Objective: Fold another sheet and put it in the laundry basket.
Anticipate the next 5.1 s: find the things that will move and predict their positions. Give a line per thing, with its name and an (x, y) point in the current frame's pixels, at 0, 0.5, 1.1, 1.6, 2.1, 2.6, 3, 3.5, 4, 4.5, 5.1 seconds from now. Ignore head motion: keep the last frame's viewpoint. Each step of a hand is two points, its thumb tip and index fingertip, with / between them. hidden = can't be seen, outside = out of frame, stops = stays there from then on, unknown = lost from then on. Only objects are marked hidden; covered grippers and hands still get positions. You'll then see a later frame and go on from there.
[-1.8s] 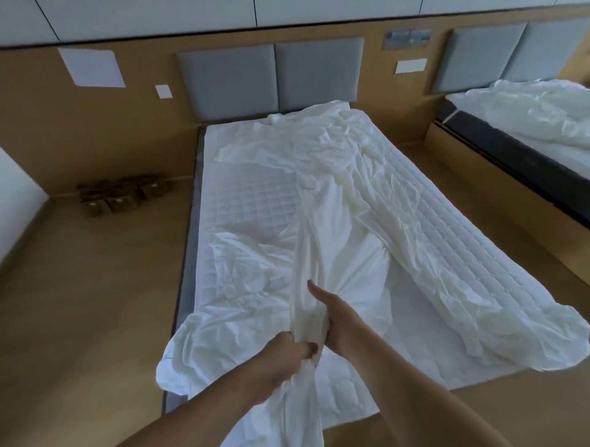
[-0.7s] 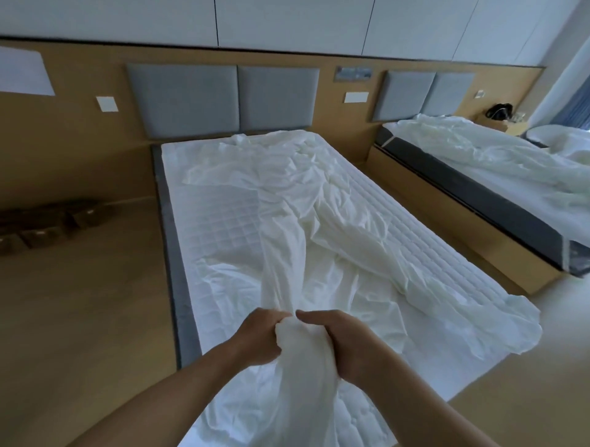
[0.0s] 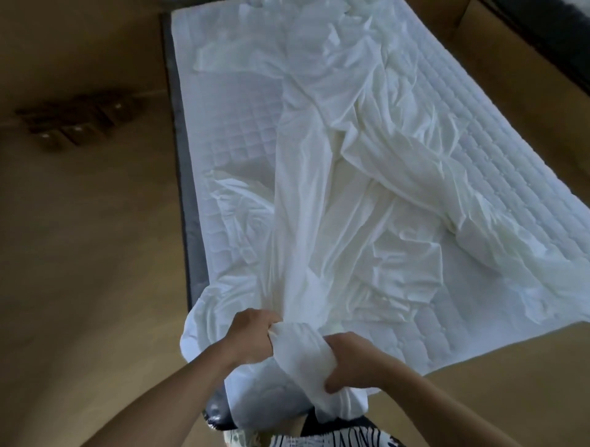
white bed sheet: (304, 272) (307, 287) (297, 276) (301, 279) (298, 279) (299, 291) (293, 291) (285, 323) (284, 294) (317, 270) (308, 283)
left hand: (275, 340)/(274, 344) (299, 341)/(292, 334) (269, 314)/(269, 317) (264, 355)/(260, 359) (286, 379)/(267, 357) (277, 351)/(276, 350) (272, 358)/(272, 358) (276, 376)/(279, 311) (266, 310)/(271, 307) (306, 337)/(311, 287) (300, 353)/(288, 293)
right hand: (325, 388)/(321, 359) (329, 292)/(319, 303) (296, 324)/(335, 310) (313, 340)/(345, 290) (317, 297)/(313, 256) (285, 358)/(299, 301) (286, 336)/(285, 307) (284, 380)/(296, 383) (297, 331)/(296, 336) (333, 300)/(339, 271) (334, 326)/(319, 298)

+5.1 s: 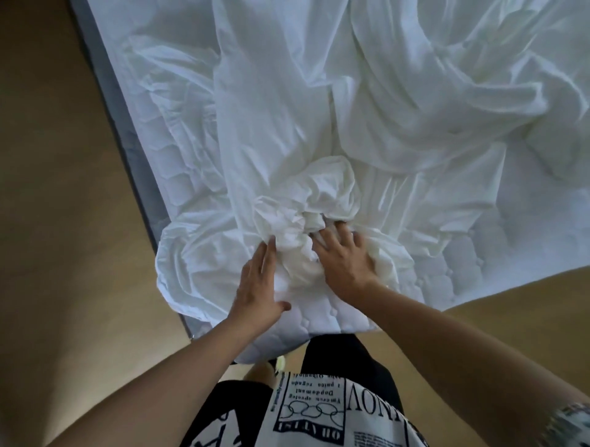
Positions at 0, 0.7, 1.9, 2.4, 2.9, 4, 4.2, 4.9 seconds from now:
white bed sheet: (300, 217) (260, 307) (277, 237) (312, 205) (368, 136) (241, 240) (234, 264) (268, 258)
crumpled white bed linen: (452, 74) (452, 74) (452, 74) outside hidden (554, 34) stops
left hand: (292, 304)/(270, 237) (237, 357)/(235, 356) (255, 258)/(229, 225) (297, 178)/(290, 135) (382, 117)/(364, 68) (224, 254)/(216, 259) (225, 289)/(224, 294) (218, 237)/(209, 205)
right hand: (335, 270)/(316, 234) (255, 401)/(260, 355) (316, 211)/(357, 142) (424, 116)/(412, 111) outside (253, 306)/(261, 245) (273, 326)/(260, 277) (305, 240)/(307, 185)

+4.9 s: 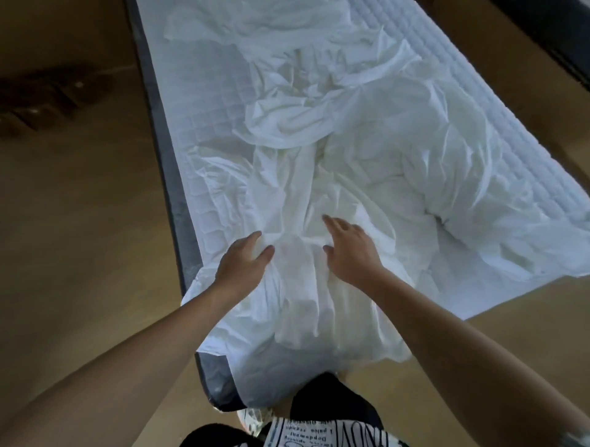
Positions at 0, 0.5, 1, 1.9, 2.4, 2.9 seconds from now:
white bed sheet: (300, 263) (317, 261) (307, 248) (266, 269) (280, 269) (287, 255)
left hand: (272, 245)/(261, 231) (305, 307)/(276, 253) (289, 270)/(287, 261) (243, 260)/(209, 241) (262, 296)/(236, 248) (298, 287)/(300, 275)
right hand: (324, 248)/(323, 217) (336, 341)/(353, 282) (343, 280)/(346, 251) (265, 215)/(277, 199) (296, 285)/(308, 272) (277, 253)/(297, 232)

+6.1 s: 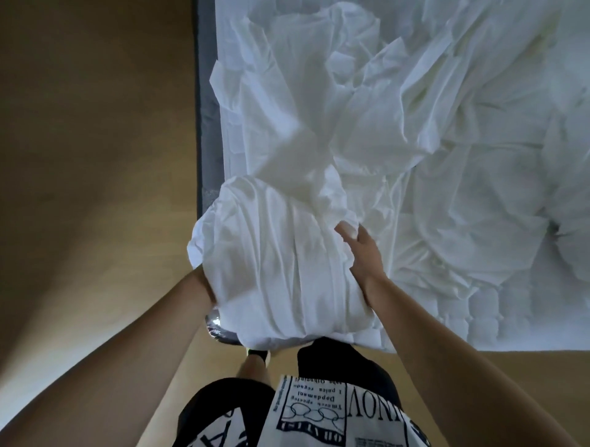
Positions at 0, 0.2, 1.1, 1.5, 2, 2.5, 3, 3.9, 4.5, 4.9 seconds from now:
white bed sheet: (286, 244) (285, 249) (277, 361) (289, 294) (306, 243) (293, 214) (311, 217) (287, 267) (321, 235) (319, 236)
right hand: (329, 224)/(337, 228) (358, 253)/(379, 249) (310, 360)/(311, 363) (323, 295)/(370, 265) (292, 328)/(304, 277) (284, 238)/(299, 177) (338, 234)/(359, 225) (324, 237)/(327, 246) (334, 215)/(357, 193) (331, 213)/(350, 195)

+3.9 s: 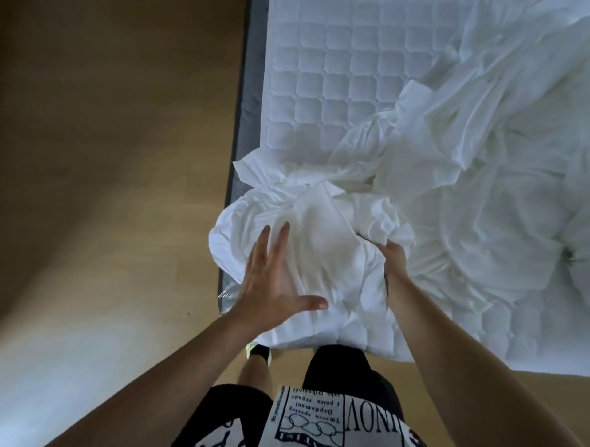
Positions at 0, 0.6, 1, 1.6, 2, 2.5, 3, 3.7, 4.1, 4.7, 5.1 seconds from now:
white bed sheet: (323, 258) (352, 234) (348, 235) (344, 233) (347, 212) (45, 50) hidden hidden hidden hidden outside
left hand: (333, 306)/(287, 221) (368, 269)/(345, 200) (362, 262)/(337, 195) (357, 246)/(296, 231) (357, 214)/(301, 170) unknown
right hand: (357, 236)/(359, 244) (368, 215)/(388, 198) (361, 215)/(379, 200) (365, 210)/(368, 207) (370, 207)/(366, 195) unknown

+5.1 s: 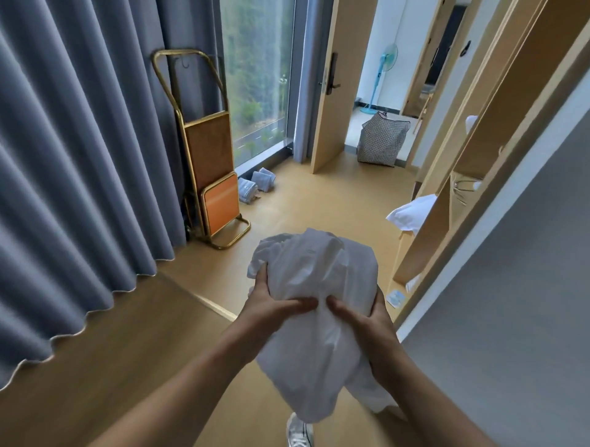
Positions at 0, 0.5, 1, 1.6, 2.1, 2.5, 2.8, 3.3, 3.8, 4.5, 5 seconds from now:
white bed sheet: (316, 313) (314, 192) (314, 148) (331, 116) (350, 99) (361, 86) (367, 89) (381, 86) (392, 84) (400, 86) (389, 121)
left hand: (317, 301)/(272, 252) (315, 180)/(286, 164) (315, 140)/(307, 132) (333, 109)/(328, 101) (351, 92)/(347, 89) (363, 81)/(362, 78) (369, 85)/(368, 82) (383, 81)/(379, 81) (394, 81)/(392, 80) (403, 82)/(399, 81) (391, 119)/(388, 119)
right hand: (330, 301)/(354, 276) (322, 182)/(336, 179) (318, 139)/(334, 144) (335, 111)/(346, 116) (353, 92)/(363, 97) (364, 81)/(373, 83) (370, 84)/(378, 88) (384, 82)/(390, 86) (395, 79)/(402, 84) (405, 86)/(406, 91) (396, 122)/(392, 124)

